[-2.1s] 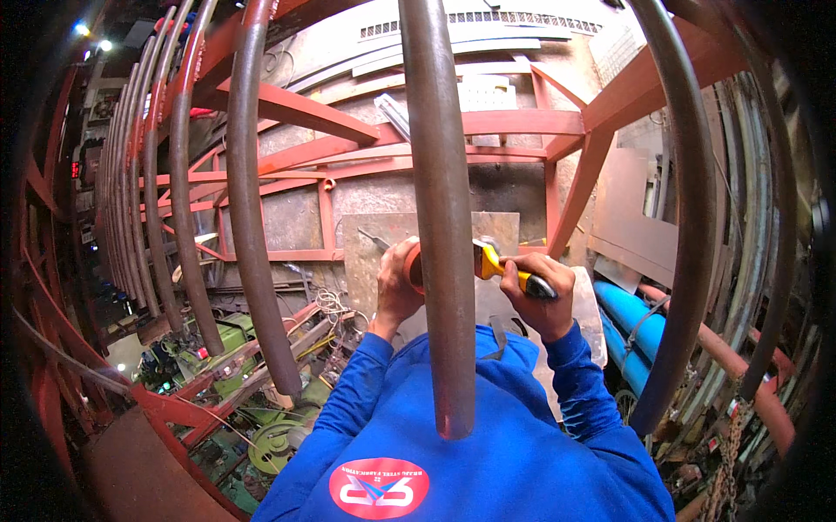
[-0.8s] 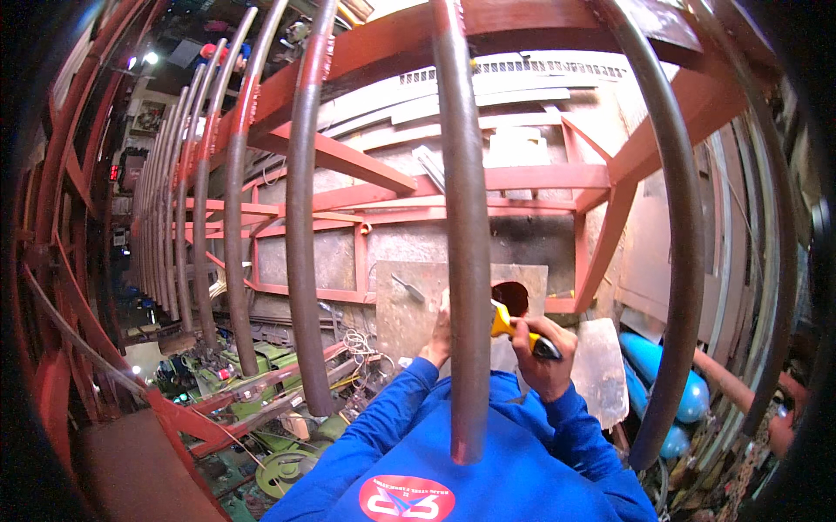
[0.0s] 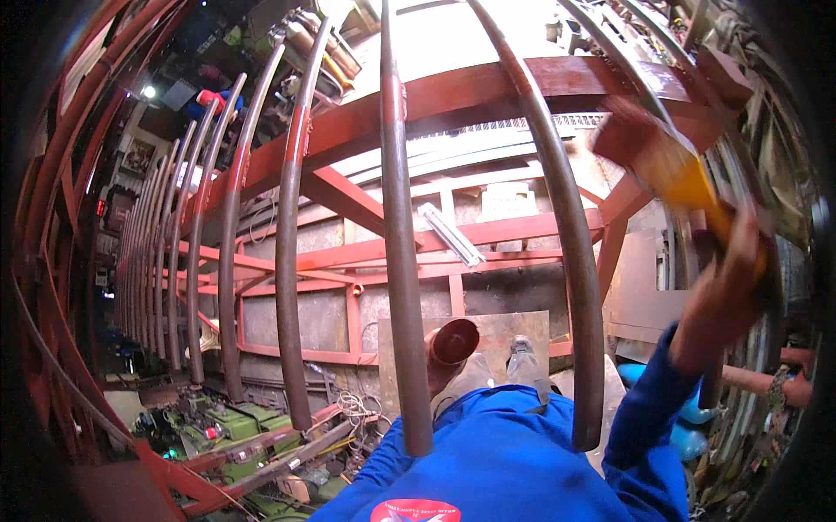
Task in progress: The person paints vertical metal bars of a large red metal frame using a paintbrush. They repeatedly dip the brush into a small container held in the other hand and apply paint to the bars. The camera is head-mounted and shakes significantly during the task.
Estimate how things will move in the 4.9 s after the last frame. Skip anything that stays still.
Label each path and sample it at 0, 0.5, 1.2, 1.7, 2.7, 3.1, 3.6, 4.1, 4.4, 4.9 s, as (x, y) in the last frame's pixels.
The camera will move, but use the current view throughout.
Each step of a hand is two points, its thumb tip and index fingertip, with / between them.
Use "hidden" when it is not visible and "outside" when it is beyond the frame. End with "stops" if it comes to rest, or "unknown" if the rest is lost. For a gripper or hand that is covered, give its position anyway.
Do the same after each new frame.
paintbrush with yellow and black handle: (679, 179) (406, 37) (390, 39) (416, 38) (368, 51) (486, 27) (396, 55) (387, 58) (425, 51) (414, 53)
small red paint container: (451, 347) (424, 361) (415, 367) (393, 368) (388, 365) (395, 345) (371, 350) (366, 346) (369, 349) (381, 365)
left hand: (472, 359)/(445, 328) (440, 376)/(413, 351) (434, 375)/(406, 351) (424, 378)/(396, 356) (407, 375)/(389, 358) (417, 361)/(394, 338) (388, 366)/(365, 343) (384, 363)/(361, 337) (389, 364)/(365, 342) (400, 365)/(384, 347)
right hand: (703, 227)/(716, 206) (383, 25)/(405, 26) (371, 23)/(399, 26) (407, 19)/(406, 23) (347, 34)/(376, 42) (455, 8)/(444, 1) (379, 31)/(403, 42) (372, 40)/(379, 42) (421, 33)/(412, 24) (396, 36)/(421, 47)

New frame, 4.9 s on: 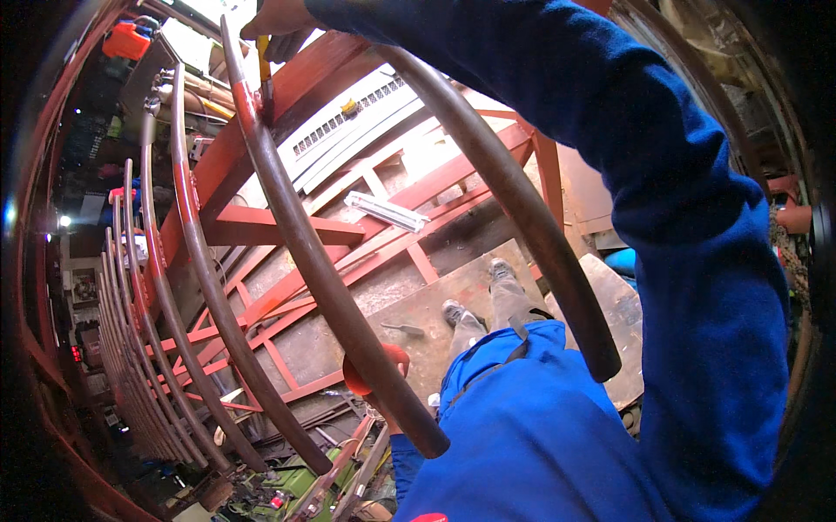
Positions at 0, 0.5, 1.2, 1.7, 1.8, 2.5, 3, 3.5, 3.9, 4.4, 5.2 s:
paintbrush with yellow and black handle: (264, 52) (262, 43) (272, 78) (245, 53) (261, 74) (261, 69) (296, 12) (336, 11) outside outside outside
small red paint container: (375, 369) (377, 363) (371, 358) (360, 347) (360, 358) (363, 357) (365, 356) (378, 358) (364, 365) (358, 367) (357, 366)
right hand: (238, 45)/(269, 44) (242, 25)/(269, 27) (251, 74)/(285, 70) (226, 37)/(262, 39) (246, 59)/(276, 59) (236, 61)/(265, 50) (246, 33)/(276, 18) (297, 12)/outside outside outside outside

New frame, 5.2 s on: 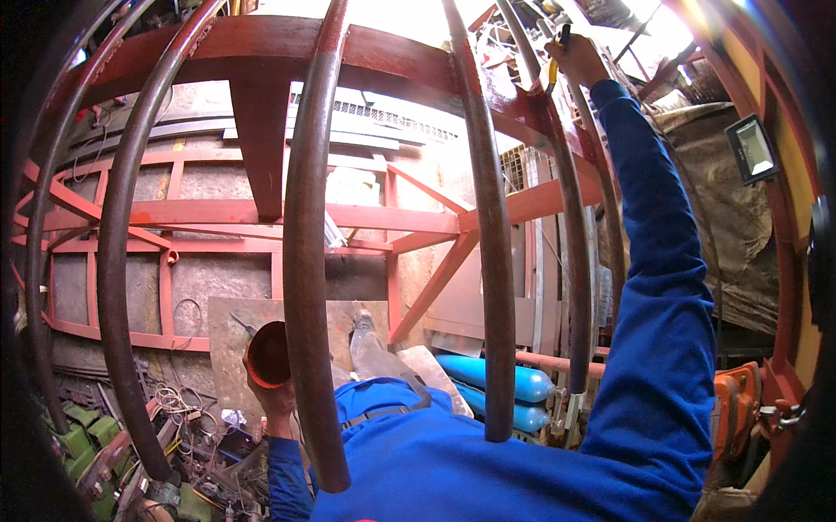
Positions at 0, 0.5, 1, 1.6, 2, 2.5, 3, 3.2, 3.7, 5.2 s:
paintbrush with yellow and black handle: (555, 63) (518, 49) (559, 70) (583, 113) (618, 148) (611, 166) (598, 146) (591, 130) (603, 124) (574, 81)
small red paint container: (274, 356) (274, 364) (274, 366) (282, 361) (298, 375) hidden hidden hidden hidden hidden
left hand: (296, 366)/(258, 344) (299, 373)/(257, 350) (305, 372)/(262, 350) (315, 371)/(269, 347) (327, 378)/(287, 354) unknown
right hand: (542, 43)/(554, 51) (498, 41)/(520, 39) (547, 48)/(563, 60) (600, 102)/(596, 105) (634, 143)/(620, 149) (617, 165)/(605, 169) (601, 143)/(594, 150) (601, 126)/(587, 132) (614, 118)/(600, 123) (589, 75)/(577, 79)

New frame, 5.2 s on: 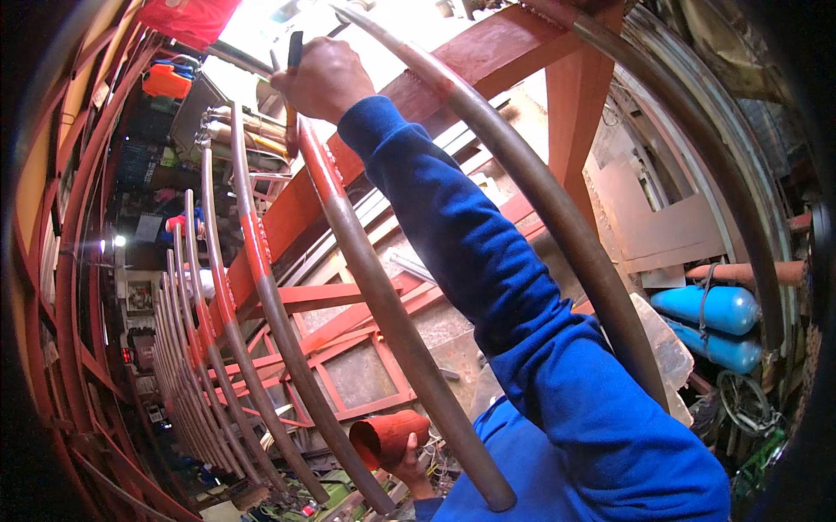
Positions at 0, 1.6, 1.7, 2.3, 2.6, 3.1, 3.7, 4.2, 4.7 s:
paintbrush with yellow and black handle: (293, 99) (411, 2) (410, 5) (378, 42) (401, 0) outside (432, 7) (428, 12) (421, 10)
right hand: (278, 82)/(301, 80) outside outside (352, 56)/(361, 30) (371, 2)/outside outside (409, 15)/outside (401, 6)/(414, 2) (389, 10)/(415, 0)

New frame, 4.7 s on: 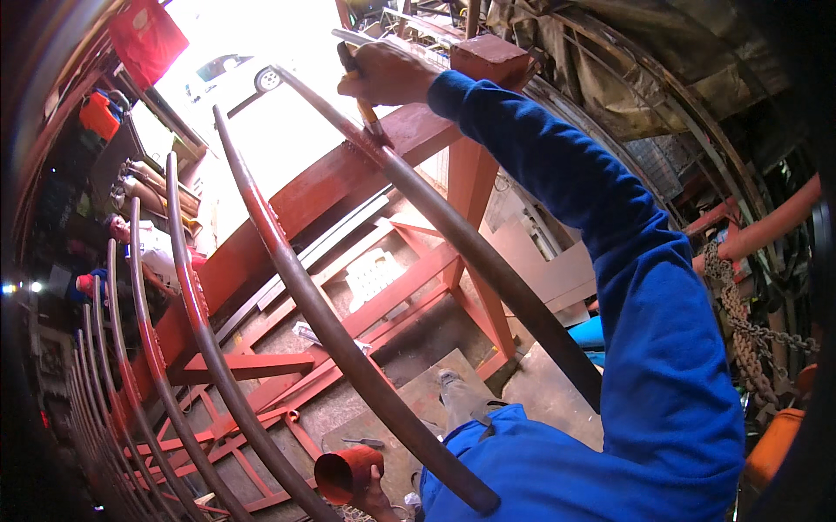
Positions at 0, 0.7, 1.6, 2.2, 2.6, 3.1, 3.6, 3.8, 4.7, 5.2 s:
paintbrush with yellow and black handle: (362, 94) (368, 79) (347, 84) (452, 48) (416, 89) (392, 86) outside (453, 27) (437, 46) (414, 48)
small red paint container: (347, 474) (344, 477) (355, 476) (362, 476) (361, 476) (348, 471) (355, 472) (358, 473) (369, 474) (371, 479)
right hand: (339, 91)/(358, 84) (346, 75)/(361, 63) (336, 68)/(343, 67) (450, 41)/(436, 34) (414, 71)/(418, 64) (383, 70)/(391, 58) outside (435, 16)/(440, 1) (418, 53)/(420, 39) (403, 60)/(401, 47)

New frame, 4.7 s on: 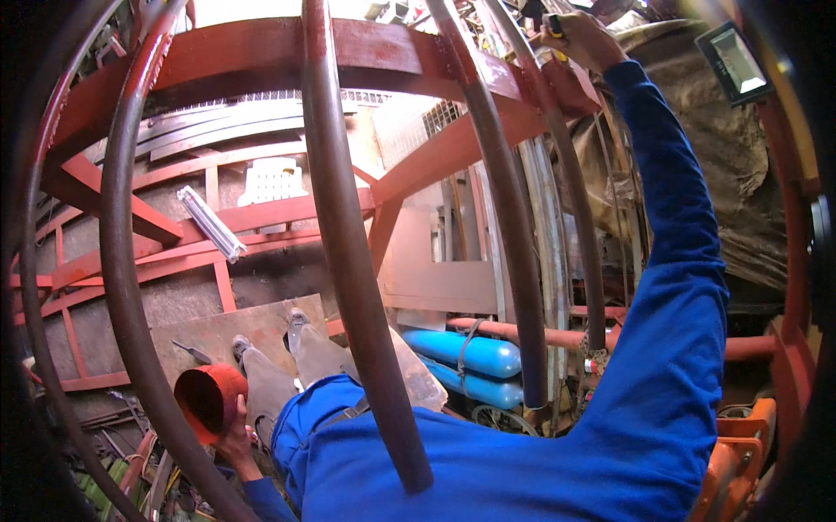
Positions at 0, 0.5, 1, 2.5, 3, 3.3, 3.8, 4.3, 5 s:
paintbrush with yellow and black handle: (559, 46) (536, 29) (527, 30) (526, 35) (543, 54) (554, 49) (539, 37) (545, 42) (534, 25)
small red paint container: (212, 401) (211, 407) (214, 407) (222, 413) (220, 413) (224, 410) (222, 416) stops
left hand: (242, 409)/(217, 396) (243, 411)/(214, 403) (240, 422)/(215, 405) (241, 427)/(238, 406) (239, 430)/(237, 405) (249, 430)/(240, 408) (248, 430)/(233, 412) (249, 446)/(236, 413) (243, 433)/(224, 415)
right hand: (543, 36)/(551, 30) (520, 28)/(526, 19) (505, 22)/(509, 11) (515, 33)/(526, 23) (531, 53)/(539, 45) (531, 39)/(542, 30) (525, 30)/(535, 21) (531, 32)/(544, 25) (515, 19)/(526, 10)

